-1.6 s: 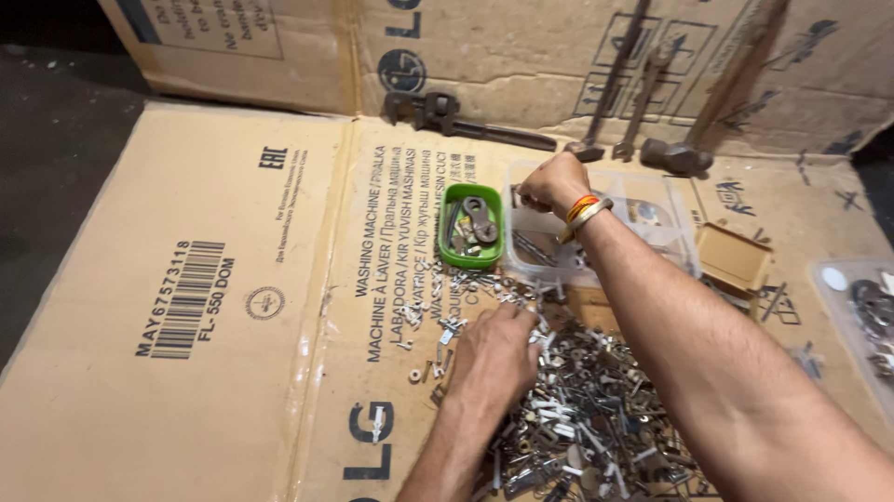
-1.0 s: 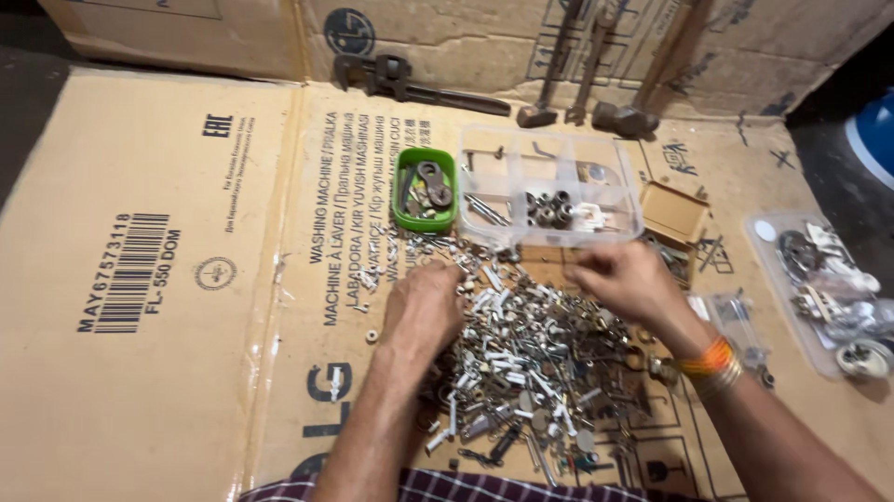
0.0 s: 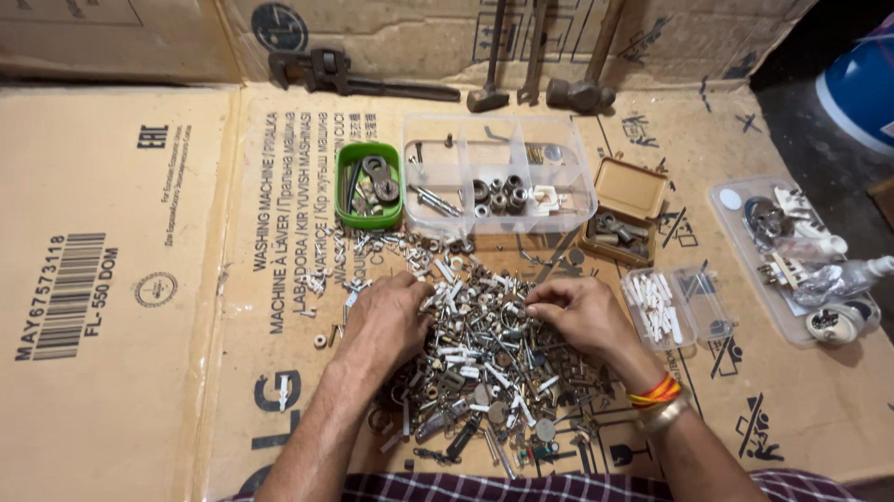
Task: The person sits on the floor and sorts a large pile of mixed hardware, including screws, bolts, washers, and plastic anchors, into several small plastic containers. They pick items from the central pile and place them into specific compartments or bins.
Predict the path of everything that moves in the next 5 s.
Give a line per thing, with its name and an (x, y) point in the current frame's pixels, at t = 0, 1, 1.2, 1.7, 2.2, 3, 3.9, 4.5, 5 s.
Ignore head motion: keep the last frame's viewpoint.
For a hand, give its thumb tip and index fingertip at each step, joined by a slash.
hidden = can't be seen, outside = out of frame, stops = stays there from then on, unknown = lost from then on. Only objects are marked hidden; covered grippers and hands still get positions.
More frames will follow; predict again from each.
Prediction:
short dark bolt: (529, 307) (446, 145) stops
short dark bolt: hidden hidden hidden hidden hidden hidden (494, 284) (496, 235) (454, 142)
left hand: (425, 319)/(426, 294) (428, 297)/(423, 277) (425, 298)/(422, 276) (410, 290)/(418, 266) (407, 306)/(407, 278) (408, 306)/(410, 281) (412, 301)/(410, 273) (413, 295)/(412, 270) (426, 291)/(421, 271)
right hand: (530, 312)/(528, 306) (449, 147)/(449, 139) (451, 146)/(444, 137) (446, 131)/(446, 115) (532, 300)/(521, 279) (494, 284)/(487, 282) (492, 296)/(490, 298) (500, 234)/(492, 224) (449, 142)/(450, 134)

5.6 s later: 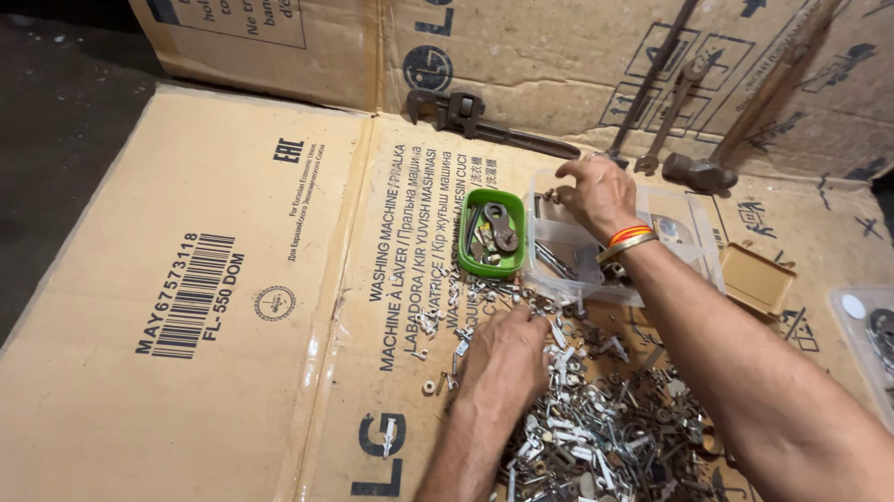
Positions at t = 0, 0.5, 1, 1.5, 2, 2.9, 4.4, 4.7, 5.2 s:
short dark bolt: (553, 195) (580, 203) stops
small metal fastener: hidden hidden hidden (596, 391) (624, 364) (594, 371) hidden hidden hidden
left hand: (539, 358)/(538, 337) (532, 362)/(528, 334) (523, 365)/(522, 337) (539, 376)/(537, 347) (572, 362)/(581, 346) (579, 367)/(574, 357) (528, 363)/(522, 345) (512, 372)/(509, 362) (516, 426)/(508, 404)
right hand: (558, 192)/(559, 173) (661, 372)/(662, 366) (603, 408)/(573, 378) (603, 394)/(597, 387) (633, 365)/(623, 367) (602, 381)/(595, 358) (611, 443)/(610, 426) (570, 476)/(564, 446) (601, 415)/(604, 406)

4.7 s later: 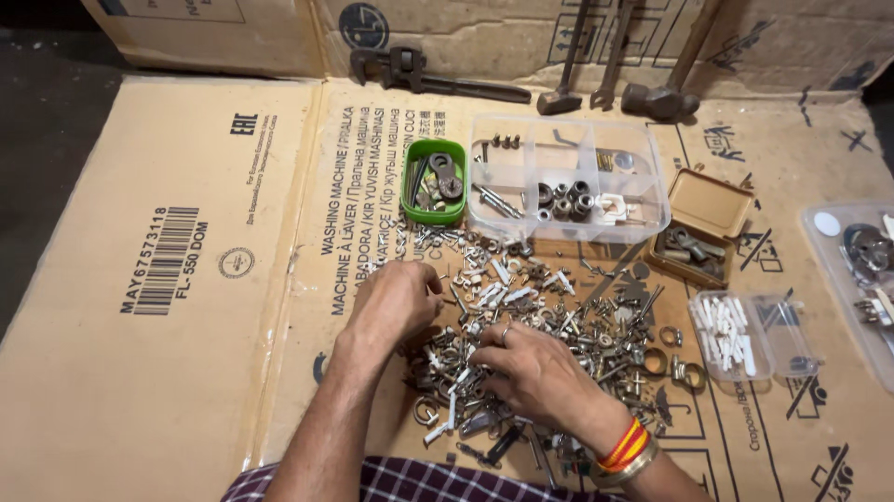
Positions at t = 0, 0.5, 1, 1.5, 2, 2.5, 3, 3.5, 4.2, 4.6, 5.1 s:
small brass screw: hidden hidden (491, 311) (507, 286) (572, 269) (630, 151) (624, 142) hidden hidden hidden hidden
left hand: (432, 298)/(432, 290) (448, 350)/(442, 331) (476, 310)/(478, 303) (500, 288)/(504, 270) (485, 282)/(484, 263) (484, 282)/(483, 261) (478, 283)/(478, 263) (474, 292)/(476, 278) stops
right hand: (484, 384)/(479, 358) (526, 332)/(530, 324) (501, 324)/(496, 309) (515, 304)/(512, 280) (578, 279)/(576, 259) (632, 157)/(635, 144) (617, 147)/(628, 129) (652, 290)/(651, 278) (610, 299)/(611, 291) (611, 295)/(611, 288) (622, 282)/(619, 274)

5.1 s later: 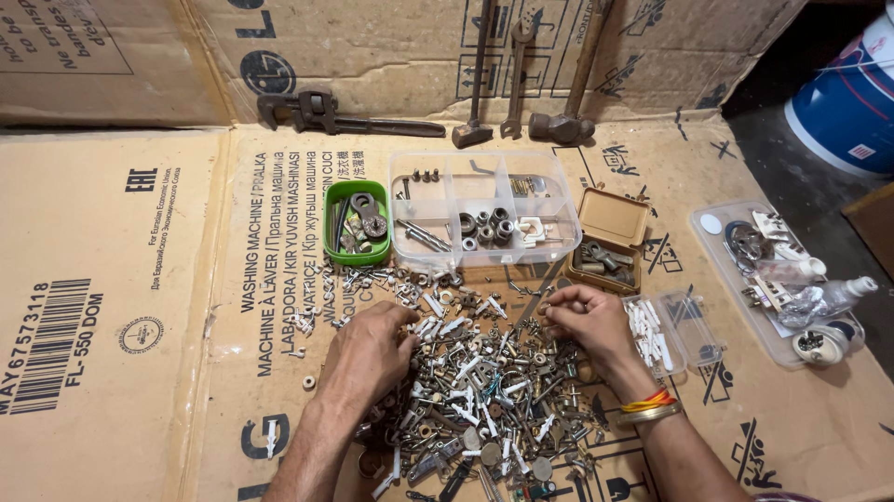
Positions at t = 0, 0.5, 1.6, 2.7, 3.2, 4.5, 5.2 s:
small silver screw: (545, 307) (551, 300) (539, 273) (530, 257) (493, 173) hidden hidden
thin metal screw: hidden hidden hidden hidden hidden (523, 289) (540, 282)
left hand: (412, 340)/(413, 323) (411, 341)/(412, 320) (408, 329)/(409, 307) (407, 333)/(405, 310) stops
right hand: (552, 311)/(549, 304) (563, 300)/(550, 291) (548, 274)/(543, 270) (536, 263)/(532, 256) (490, 176)/(488, 163) (530, 298)/(528, 291) (542, 286)/(543, 286)

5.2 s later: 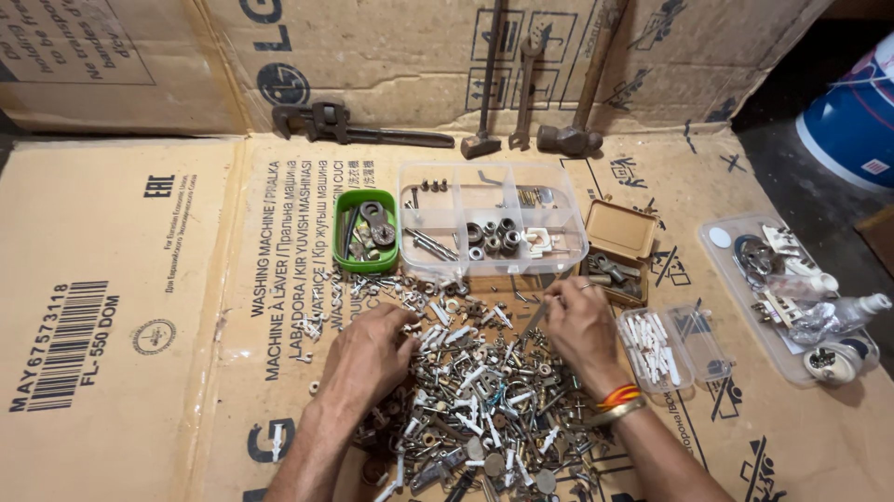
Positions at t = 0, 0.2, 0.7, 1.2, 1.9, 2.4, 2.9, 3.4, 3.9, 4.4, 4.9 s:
thin metal screw: (548, 296) (545, 247) (516, 177) hidden hidden hidden hidden hidden hidden hidden hidden
thin metal screw: hidden hidden hidden hidden (529, 304) (518, 198) hidden hidden hidden hidden hidden
thin metal screw: hidden hidden hidden hidden hidden hidden hidden hidden (519, 291) (541, 284) (513, 192)
left hand: (413, 342)/(413, 323) (412, 340)/(414, 320) (412, 339)/(412, 320) (413, 341)/(413, 321) (440, 339)/(411, 289) (443, 325)/(403, 274) (443, 327)/(405, 275) (440, 332)/(405, 282) (440, 333)/(405, 284) (438, 329)/(404, 279) (436, 326)/(404, 278)
right hand: (549, 299)/(551, 300) (546, 252)/(548, 254) (517, 174)/(519, 175) (546, 313)/(546, 305) (535, 308)/(533, 309) (516, 202)/(520, 200) (553, 246)/(555, 239) (536, 294)/(533, 287) (521, 301)/(521, 293) (554, 286)/(543, 280) (513, 189)/(512, 187)

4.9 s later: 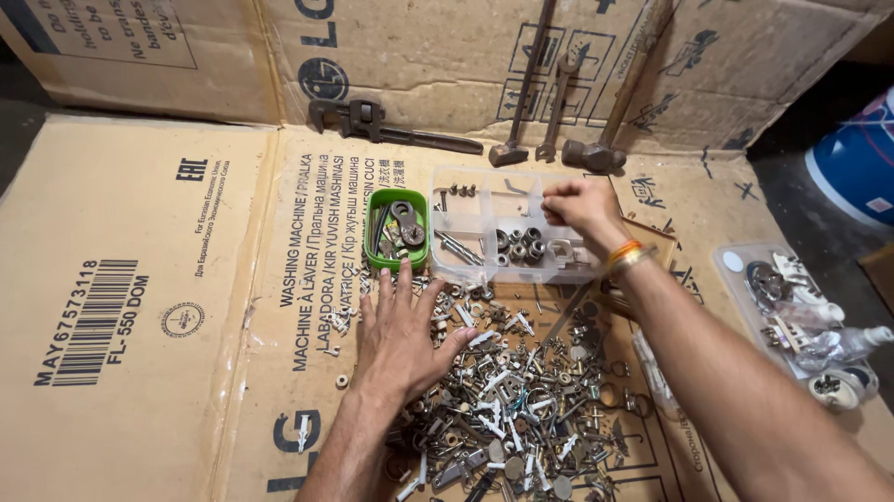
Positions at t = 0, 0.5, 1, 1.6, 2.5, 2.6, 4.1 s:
left hand: (471, 329)/(438, 280) (472, 339)/(439, 283) (470, 335)/(437, 279) (462, 333)/(434, 279) (441, 336)/(428, 279) (440, 336)/(426, 276) (450, 366)/(439, 305)
right hand: (545, 201)/(544, 199) (590, 263)/(587, 254) (552, 315)/(553, 310) (580, 297)/(578, 297) (487, 288)/(490, 284) (493, 292)/(494, 288) (579, 410)/(568, 407)

